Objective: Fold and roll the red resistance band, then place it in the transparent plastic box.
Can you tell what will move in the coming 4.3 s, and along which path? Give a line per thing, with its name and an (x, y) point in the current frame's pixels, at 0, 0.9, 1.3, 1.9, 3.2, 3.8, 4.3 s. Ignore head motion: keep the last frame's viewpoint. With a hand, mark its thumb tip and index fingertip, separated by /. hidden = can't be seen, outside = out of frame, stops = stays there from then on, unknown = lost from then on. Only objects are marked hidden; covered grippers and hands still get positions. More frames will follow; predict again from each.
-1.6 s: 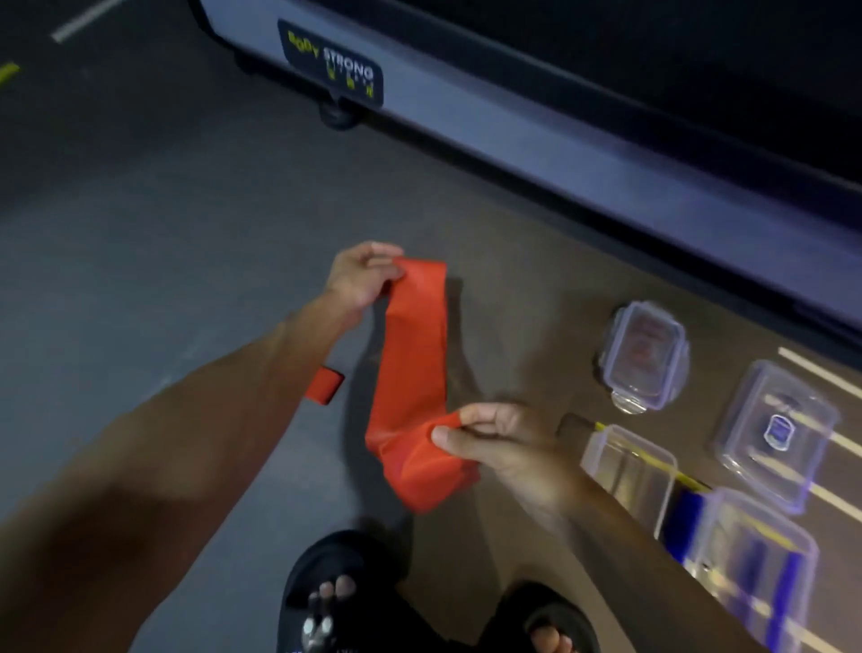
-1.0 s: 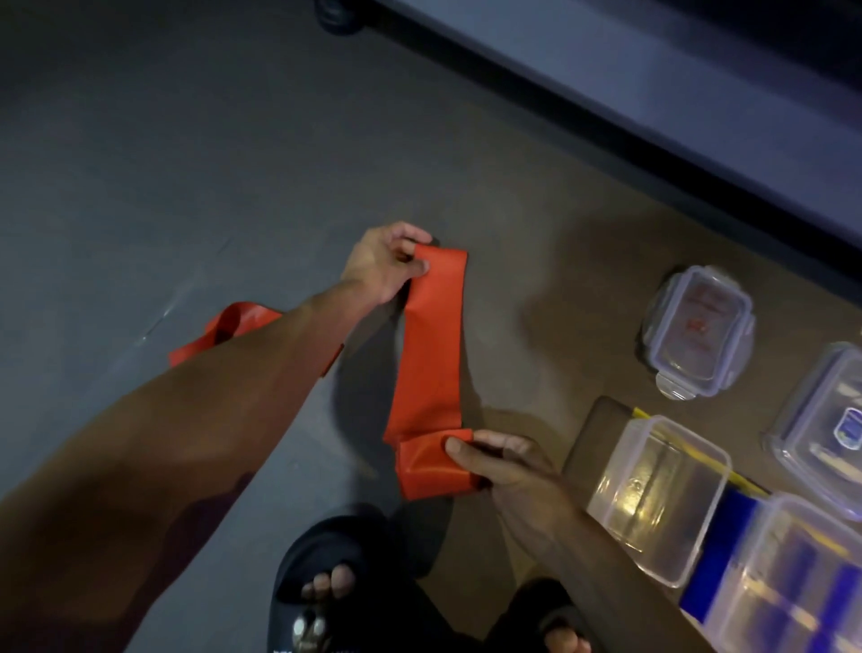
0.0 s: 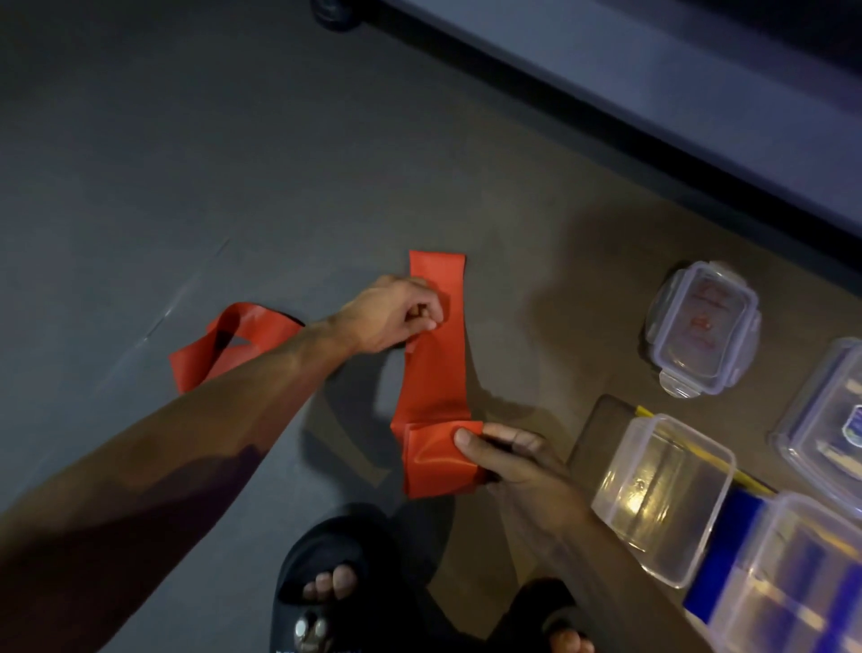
long wide red resistance band: (436, 380) (432, 378) (437, 383) (431, 389) (433, 333) stops
left hand: (429, 323)/(434, 320) (433, 331)/(418, 346) (433, 338)/(419, 349) (427, 362)/(407, 349) (387, 340)/(387, 375) (418, 288)/(418, 282) (419, 297)/(421, 289)
right hand: (450, 438)/(449, 434) (445, 435)/(435, 431) (447, 447)/(439, 441) (434, 453)/(441, 441) (438, 295)/(442, 296) stops

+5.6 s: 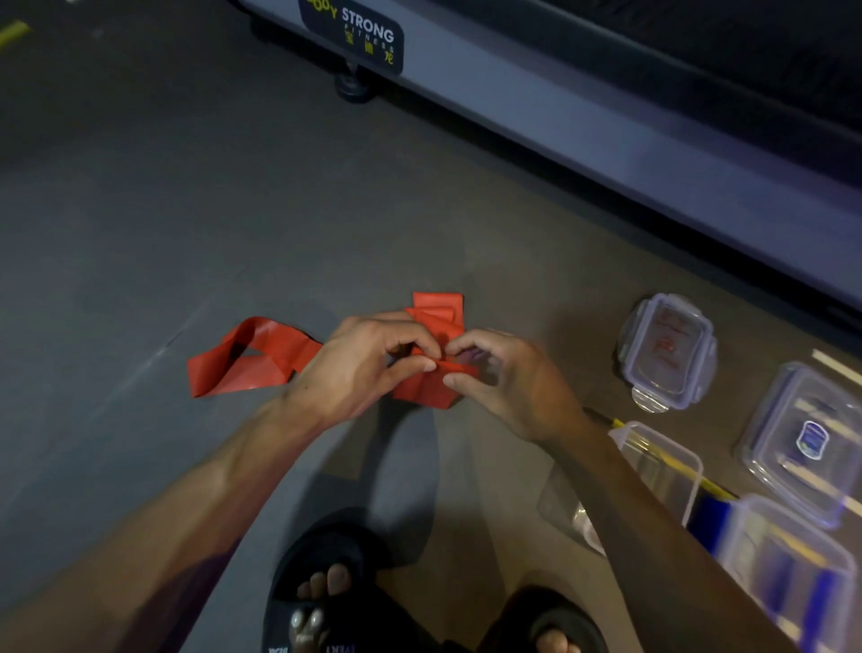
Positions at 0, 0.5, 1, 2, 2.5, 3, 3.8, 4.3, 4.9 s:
long wide red resistance band: (436, 350) (441, 348) (442, 359) (449, 361) stops
left hand: (436, 363)/(436, 357) (435, 379)/(438, 358) (431, 367)/(439, 348) (433, 372)/(450, 364) (432, 385)/(447, 372) (442, 387)/(448, 384) (448, 387)/(454, 388) (448, 392)/(459, 389) (445, 394)/(455, 379)
right hand: (445, 382)/(445, 358) (461, 388)/(469, 384) (476, 382)/(487, 383) (476, 371)/(481, 386) (471, 373)/(486, 397) (474, 382)/(494, 406) (458, 410)/(471, 401) (462, 411)/(476, 411) (470, 382)/(464, 399)

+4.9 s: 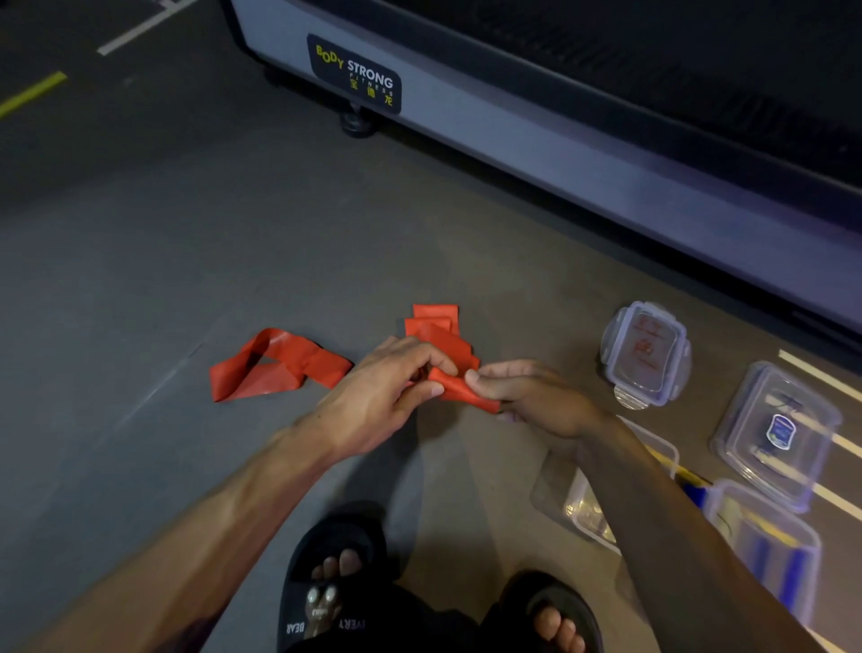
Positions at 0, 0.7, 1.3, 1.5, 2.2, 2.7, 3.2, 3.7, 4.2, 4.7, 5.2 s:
long wide red resistance band: (448, 353) (441, 356) (473, 389) (509, 486) hidden hidden hidden hidden hidden hidden hidden
left hand: (442, 384)/(450, 372) (445, 356)/(444, 359) (520, 266)/(555, 221) (568, 210)/(621, 170) unknown
right hand: (463, 375)/(459, 390) (462, 373)/(470, 373) (562, 283)/(595, 304) (640, 229)/(700, 271) unknown

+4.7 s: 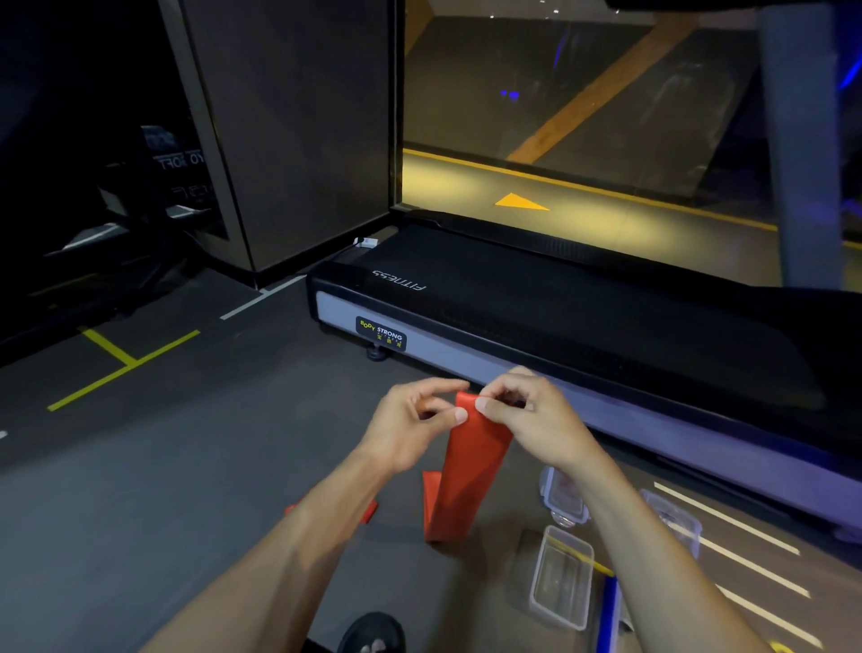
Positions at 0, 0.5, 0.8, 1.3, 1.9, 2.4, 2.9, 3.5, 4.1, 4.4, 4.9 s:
left hand: (465, 415)/(469, 387) (468, 408)/(475, 390) (465, 405)/(470, 405) (464, 410)/(473, 393) (472, 409)/(475, 398) (469, 411)/(481, 377) (469, 402)/(472, 397) (464, 400)/(478, 374) (464, 405)/(472, 386) (465, 407)/(477, 371) (468, 405)/(474, 404)
right hand: (478, 402)/(480, 408) (482, 397)/(479, 426) (471, 417)/(476, 409) (473, 406)/(479, 404) (480, 393)/(476, 412) (484, 399)/(481, 416) (474, 407)/(480, 404) (483, 392)/(477, 406) (478, 400)/(483, 403) (481, 394)/(479, 405) (469, 407)/(479, 409)

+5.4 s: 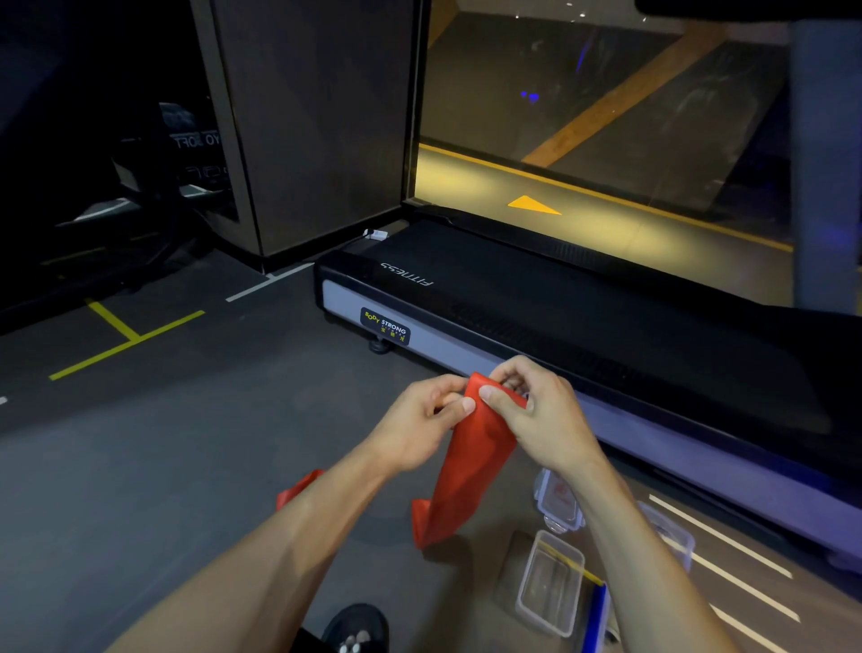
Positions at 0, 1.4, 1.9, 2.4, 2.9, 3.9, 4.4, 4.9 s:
long wide red resistance band: (470, 458) (469, 454) (464, 459) (470, 459) (471, 460) (462, 469) (466, 469) (460, 480)
left hand: (473, 398)/(483, 390) (473, 393)/(488, 403) (474, 392)/(484, 372) (472, 386)/(486, 389) (478, 388)/(491, 400) (473, 386)/(479, 391) (477, 392)/(485, 404) (478, 390)/(489, 366)

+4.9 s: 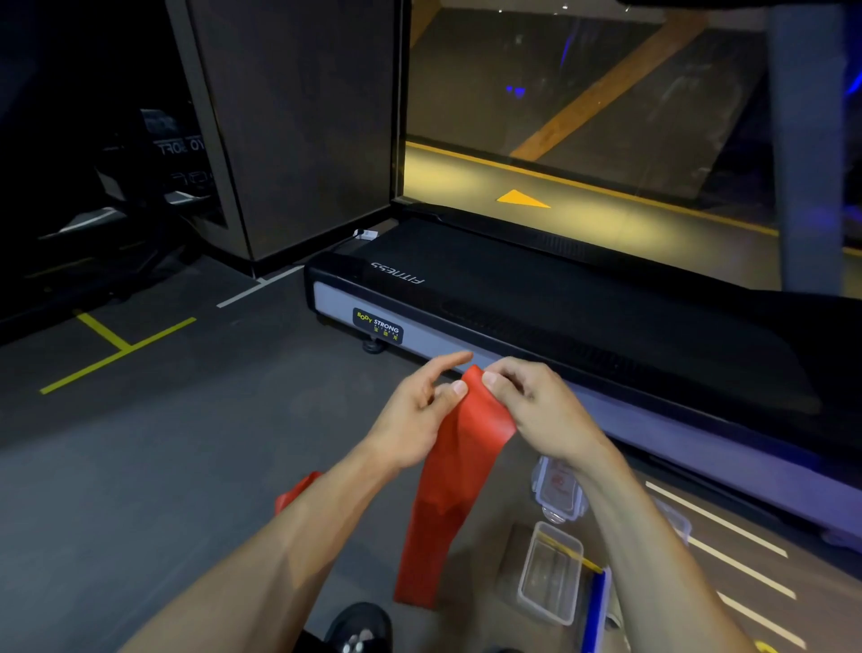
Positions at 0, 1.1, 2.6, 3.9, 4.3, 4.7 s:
left hand: (467, 384)/(477, 359) (465, 386)/(475, 400) (465, 385)/(466, 403) (467, 395)/(474, 408) (465, 384)/(465, 402) (463, 383)/(478, 377)
right hand: (484, 373)/(476, 389) (480, 375)/(488, 381) (483, 371)/(485, 384) (476, 383)/(488, 382) (480, 371)/(487, 391) (479, 371)/(506, 406)

